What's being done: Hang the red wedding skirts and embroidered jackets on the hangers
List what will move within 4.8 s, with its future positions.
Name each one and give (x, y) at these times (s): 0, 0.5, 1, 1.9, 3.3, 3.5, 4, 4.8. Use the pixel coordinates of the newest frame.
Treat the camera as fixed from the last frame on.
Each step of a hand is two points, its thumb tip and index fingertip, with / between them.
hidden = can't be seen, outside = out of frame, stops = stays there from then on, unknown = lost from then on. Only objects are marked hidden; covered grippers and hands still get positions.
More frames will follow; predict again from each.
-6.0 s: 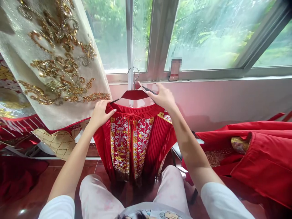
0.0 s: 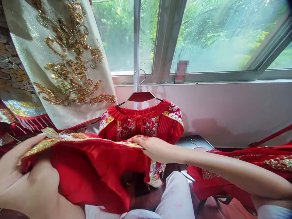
red jacket with gold and silver embroidery: (94, 165) (59, 168) (65, 128) (82, 138) (102, 116) (111, 115) (131, 137) (123, 142)
right hand: (142, 146)/(131, 141) (69, 127)/(56, 132) (79, 89)/(79, 98) (75, 109)/(71, 112) (117, 93)/(118, 96) (119, 79)/(118, 79) (124, 94)/(122, 94) (126, 95)/(121, 98)

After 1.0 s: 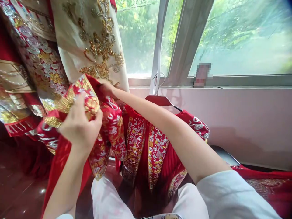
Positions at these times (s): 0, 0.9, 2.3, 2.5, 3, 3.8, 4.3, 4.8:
red jacket with gold and silver embroidery: (89, 125) (99, 135) (120, 116) (129, 116) (147, 139) (139, 143) (129, 147) (134, 139)
red pleated wedding skirt: (155, 152) (155, 152) (155, 152) (155, 152) (155, 152) (155, 152) (176, 147) (176, 148)
left hand: (97, 108)/(81, 93) (104, 117)/(100, 117) (119, 114)/(119, 111) (141, 132)/(137, 115) (150, 143)/(138, 129) (145, 118)/(139, 116) (136, 116)/(140, 116) (141, 104)/(145, 109)
right hand: (101, 89)/(101, 98) (96, 108)/(93, 110) (134, 95)/(135, 97) (138, 80)/(136, 81) (141, 96)/(139, 96) (145, 97)/(139, 99) (180, 115)/(177, 116) (169, 126)/(157, 122)

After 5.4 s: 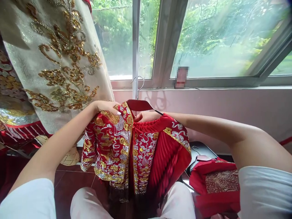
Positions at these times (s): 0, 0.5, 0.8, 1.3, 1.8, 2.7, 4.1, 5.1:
red jacket with gold and silver embroidery: (110, 146) (116, 149) (119, 152) (119, 147) (121, 143) (128, 142) (134, 145) (145, 145)
dark red hanger with metal hook: (139, 105) (143, 105) (149, 109) (148, 108) (144, 104) stops
left hand: (121, 116)/(127, 116) (137, 103)/(134, 99) (154, 109)/(154, 108) (150, 105)/(153, 102) (154, 104)/(156, 104) (181, 108)/(178, 102) (158, 117)/(157, 116) (168, 131)/(168, 125)
right hand: (136, 128)/(131, 126) (147, 114)/(146, 110) (151, 110)/(154, 103) (151, 117)/(155, 105) (162, 114)/(166, 116) (199, 95)/(194, 96) (157, 135)/(156, 122) (192, 121)/(187, 125)

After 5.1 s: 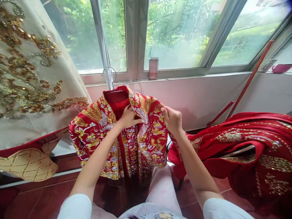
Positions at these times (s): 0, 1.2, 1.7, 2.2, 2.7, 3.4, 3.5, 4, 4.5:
red jacket with gold and silver embroidery: (125, 137) (120, 141) (122, 138) (119, 136) (117, 137) (120, 138) (118, 136) (117, 138) (123, 139)
left hand: (144, 120)/(144, 114) (107, 129)/(87, 123) (103, 145)/(104, 144) (120, 141)/(119, 140) (114, 140)/(109, 135) (115, 144)/(118, 143) (114, 144)/(116, 142) (85, 117)/(87, 117) (86, 117)/(85, 116)
right hand: (161, 108)/(158, 112) (160, 105)/(161, 104) (129, 114)/(136, 103) (126, 110)/(137, 98) (133, 124)/(138, 118) (128, 112)/(124, 101) (127, 116)/(122, 105) (146, 103)/(144, 100) (151, 102)/(147, 109)

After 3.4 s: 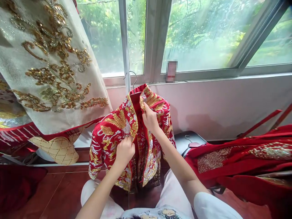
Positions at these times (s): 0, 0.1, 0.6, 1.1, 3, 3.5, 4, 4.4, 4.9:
red jacket with gold and silver embroidery: (135, 137) (133, 135) (132, 136) (138, 138) (134, 130) (134, 135) (134, 134) (134, 131) (133, 128)
left hand: (130, 142)/(132, 141) (128, 141)/(130, 140) (106, 114)/(107, 114) (106, 114)/(105, 113) (129, 147)/(127, 144) (119, 168)/(120, 168) (133, 179)/(132, 177) (138, 174)/(135, 173) (136, 173)/(134, 167)
right hand: (144, 113)/(141, 102) (143, 116)/(139, 106) (163, 105)/(160, 102) (169, 104)/(164, 110) (136, 144)/(138, 134) (153, 163)/(152, 164) (147, 169)/(146, 168) (143, 173)/(143, 167) (141, 175)/(143, 167)

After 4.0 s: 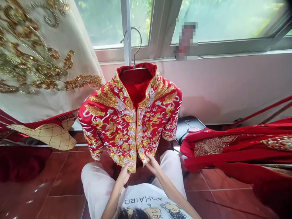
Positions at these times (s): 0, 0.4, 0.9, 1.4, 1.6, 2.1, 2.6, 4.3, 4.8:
red jacket with gold and silver embroidery: (133, 119) (133, 116) (133, 113) (133, 111) (134, 110) (134, 109) (134, 109) (134, 117) (133, 118)
left hand: (132, 161)/(131, 159) (136, 157)/(134, 156) (134, 156)/(133, 151) stops
right hand: (146, 153)/(145, 152) (142, 157)/(142, 151) (140, 159)/(141, 150) (140, 159)/(142, 150) (140, 160)/(142, 151) (140, 160)/(142, 152) (140, 158)/(143, 153) (135, 145)/(139, 147) (132, 131)/(134, 134)

